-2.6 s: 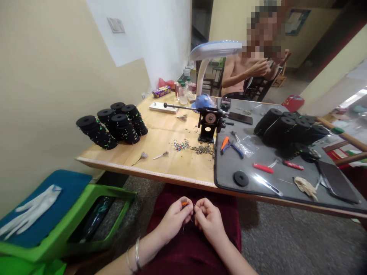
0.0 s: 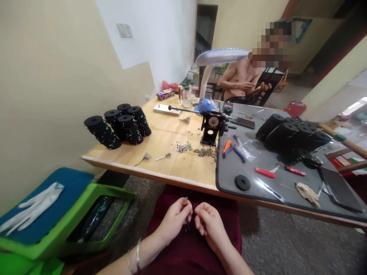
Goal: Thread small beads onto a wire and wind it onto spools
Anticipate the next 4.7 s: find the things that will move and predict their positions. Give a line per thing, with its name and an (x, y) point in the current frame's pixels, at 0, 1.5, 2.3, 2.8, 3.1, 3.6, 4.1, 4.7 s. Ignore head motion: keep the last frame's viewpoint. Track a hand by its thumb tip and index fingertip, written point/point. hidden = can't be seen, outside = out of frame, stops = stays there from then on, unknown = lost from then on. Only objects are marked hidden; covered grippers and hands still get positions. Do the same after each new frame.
orange-banded bundle of bead threading wires: (186, 202) (190, 208) (184, 209) (186, 204) (184, 207) (181, 198) (177, 205) (182, 196)
left hand: (194, 204)/(191, 210) (197, 212)/(196, 214) (196, 211)/(195, 216) (192, 210)/(192, 213) (196, 209)/(196, 212) (187, 197)/(191, 198) (190, 209)/(189, 207) (195, 200)/(192, 205)
right hand: (195, 206)/(197, 212) (203, 201)/(205, 208) (198, 204)/(200, 211) (202, 201)/(203, 209) (200, 203)/(201, 209) (199, 215)/(201, 218) (204, 206)/(206, 214) (200, 206)/(201, 193)

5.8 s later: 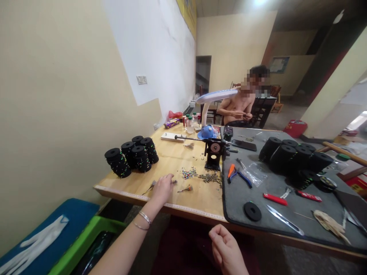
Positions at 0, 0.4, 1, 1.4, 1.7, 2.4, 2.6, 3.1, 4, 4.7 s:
white-handled bundle of bead threading wires: (173, 182) (182, 214) (199, 246) (198, 242) (201, 245) (197, 247) (197, 246) (196, 249) (197, 246) (192, 246)
left hand: (171, 183)/(175, 177) (185, 209)/(183, 209) (204, 240)/(197, 243) (205, 242)/(198, 244) (206, 243)/(202, 240) (202, 237)/(198, 240) (201, 237)/(198, 239) (203, 240)/(199, 244) (205, 247)/(202, 244) (201, 238)/(202, 239)
right hand: (211, 229)/(212, 238) (208, 232)/(211, 241) (202, 234)/(206, 243) (202, 237)/(205, 244) (203, 235)/(206, 243) (200, 242)/(204, 255) (200, 243)/(204, 255) (201, 240)/(203, 252) (208, 234)/(209, 244) (202, 241)/(203, 248)

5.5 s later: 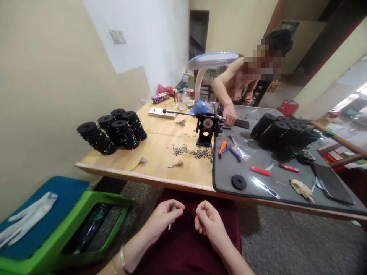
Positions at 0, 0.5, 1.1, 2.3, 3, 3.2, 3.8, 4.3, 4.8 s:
white-handled bundle of bead threading wires: (171, 214) (179, 204) (160, 165) hidden (161, 164) stops
left hand: (184, 208)/(184, 208) (190, 201)/(188, 209) (162, 165)/(163, 166) (189, 146)/(190, 149) (191, 204)/(189, 202) stops
right hand: (196, 206)/(198, 212) (197, 203)/(195, 196) (201, 195)/(204, 202) (208, 199)/(207, 204) (193, 210)/(194, 218) stops

